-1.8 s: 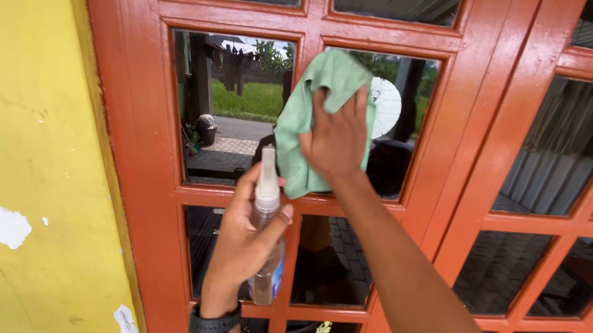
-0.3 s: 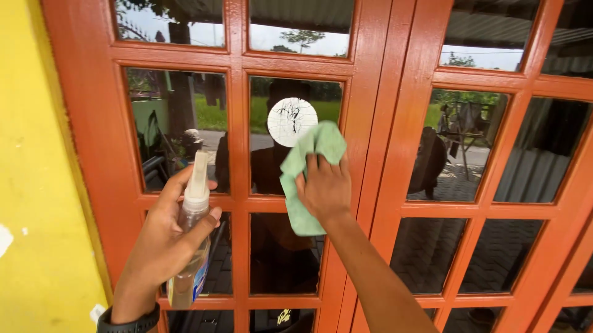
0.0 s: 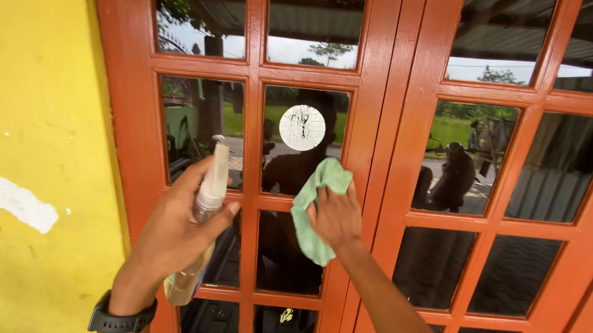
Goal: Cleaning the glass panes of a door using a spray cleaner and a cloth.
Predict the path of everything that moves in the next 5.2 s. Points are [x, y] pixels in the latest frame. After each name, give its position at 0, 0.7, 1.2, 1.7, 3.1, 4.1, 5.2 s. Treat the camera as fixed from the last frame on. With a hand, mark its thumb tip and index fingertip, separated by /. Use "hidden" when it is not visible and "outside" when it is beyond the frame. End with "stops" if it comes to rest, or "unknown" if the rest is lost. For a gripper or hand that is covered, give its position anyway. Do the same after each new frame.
clear spray bottle with blue label: [197, 227] [191, 228] [219, 193] [225, 202] [220, 202] [213, 205] [212, 194]
light green cloth: [320, 209] [318, 147] [325, 150] [289, 138] [271, 158] [318, 165] [280, 226]
left hand: [235, 208]/[224, 154] [222, 211]/[230, 158] [229, 172]/[234, 151] [230, 181]/[234, 173] [225, 176]/[228, 174] [222, 183]/[226, 177] [224, 178]/[228, 171]
right hand: [310, 202]/[324, 180] [306, 144]/[316, 117] [311, 147]/[324, 119] [244, 111]/[265, 113] [249, 158]/[261, 149] [309, 164]/[323, 151] [301, 211]/[308, 203]

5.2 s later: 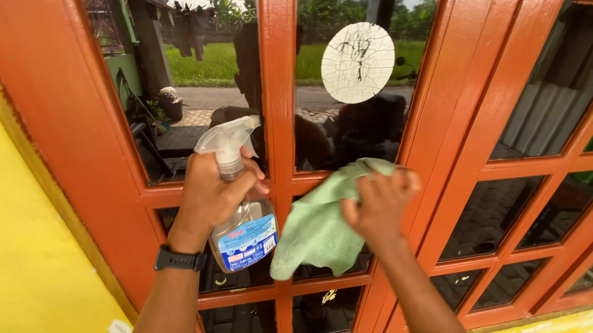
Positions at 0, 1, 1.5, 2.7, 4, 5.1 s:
clear spray bottle with blue label: [237, 199] [225, 205] [219, 209] [352, 197] [260, 193] [214, 185]
light green cloth: [329, 217] [344, 208] [365, 219] [381, 218] [358, 211] [359, 216]
left hand: [249, 172]/[252, 159] [226, 174]/[235, 160] [226, 181]/[238, 159] [343, 199]/[344, 174] [263, 201]/[267, 171] [270, 175]/[278, 160]
right hand: [353, 193]/[363, 182] [303, 208]/[317, 193] [373, 203]/[387, 188] [375, 209]/[390, 185] [355, 196]/[371, 174] [332, 205]/[350, 177]

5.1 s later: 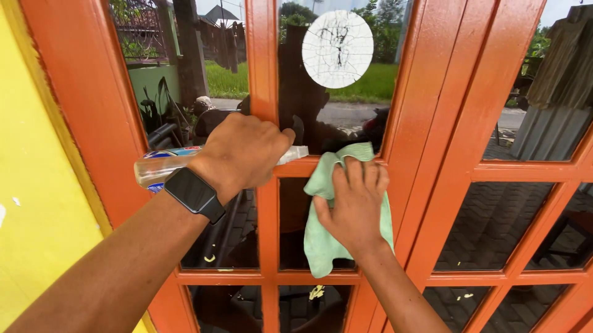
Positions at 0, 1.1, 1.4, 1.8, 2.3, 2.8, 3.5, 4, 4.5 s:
clear spray bottle with blue label: [208, 163] [231, 164] [180, 178] [218, 191] [215, 176] [207, 170] [203, 172] [201, 175] [206, 172]
light green cloth: [343, 208] [354, 210] [291, 199] [353, 205] [284, 207] [339, 186] [369, 194] [339, 192] [293, 185]
left hand: [261, 160]/[270, 147] [287, 161]/[298, 143] [230, 161]/[239, 142] [251, 157]/[267, 122] [230, 147]/[232, 141] [214, 145]/[222, 138] [221, 144]/[223, 136] [216, 146]/[220, 138] [222, 138]/[226, 135]
right hand: [318, 195]/[338, 169] [329, 195]/[340, 182] [277, 187]/[279, 170] [363, 184]/[373, 166] [279, 174]/[288, 162] [313, 181]/[328, 162] [351, 180]/[354, 161] [335, 177]/[338, 157] [273, 170]/[277, 148]

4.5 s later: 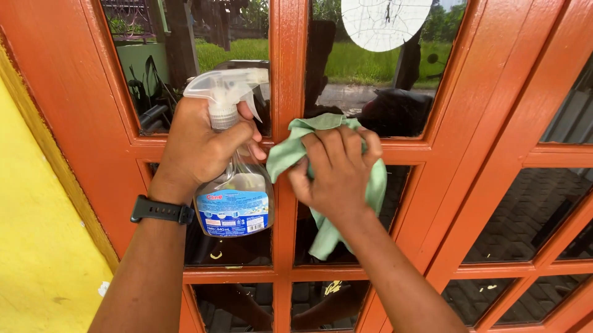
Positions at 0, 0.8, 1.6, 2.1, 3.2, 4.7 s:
light green cloth: [326, 176] [341, 190] [386, 193] [329, 193] [326, 191] [310, 180]
right hand: [303, 159]/[308, 134] [336, 168]/[337, 145] [386, 168]/[398, 144] [318, 168]/[320, 143] [320, 173]/[309, 153] [318, 164]/[316, 151]

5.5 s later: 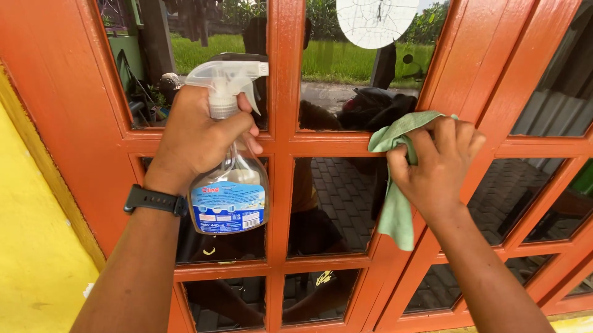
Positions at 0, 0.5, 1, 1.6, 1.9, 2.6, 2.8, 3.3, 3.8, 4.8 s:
light green cloth: [400, 171] [304, 179] [378, 173] [367, 169] [302, 179] [401, 175] [405, 179] [303, 153] [366, 171] [307, 157]
right hand: [404, 145]/[412, 142] [300, 148]/[306, 133] [386, 135]/[386, 128] [363, 142]/[368, 137] [307, 141]/[306, 130] [415, 134]/[415, 128] [405, 132]/[409, 133] [305, 132]/[295, 109] [376, 137]/[373, 137] [312, 153]/[298, 152]

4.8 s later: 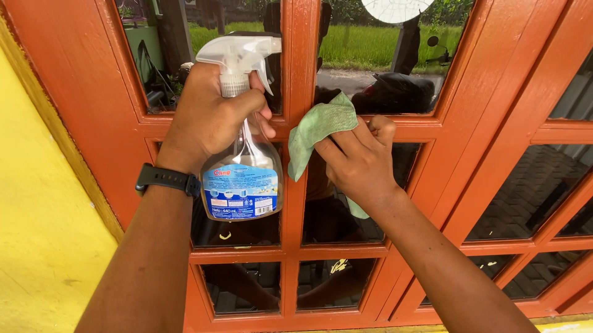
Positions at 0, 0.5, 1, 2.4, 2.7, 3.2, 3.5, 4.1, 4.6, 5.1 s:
light green cloth: [326, 143] [344, 149] [371, 149] [349, 163] [384, 166] [367, 84] [325, 138] [366, 153] [426, 104] [336, 149]
left hand: [262, 95]/[262, 97] [259, 95]/[263, 97] [249, 97]/[256, 92] [260, 93]/[261, 96] [258, 96]/[259, 95] [254, 95]/[255, 92] [254, 96]/[255, 94] [242, 98]/[250, 91] [250, 95]/[252, 90] [251, 92]/[253, 92]
right hand: [331, 139]/[317, 138] [352, 139]/[342, 140] [385, 136]/[375, 137] [339, 133]/[339, 125] [389, 129]/[394, 126] [354, 84]/[342, 55] [318, 129]/[310, 120] [366, 141]/[362, 140] [421, 88]/[400, 78] [326, 125]/[330, 131]

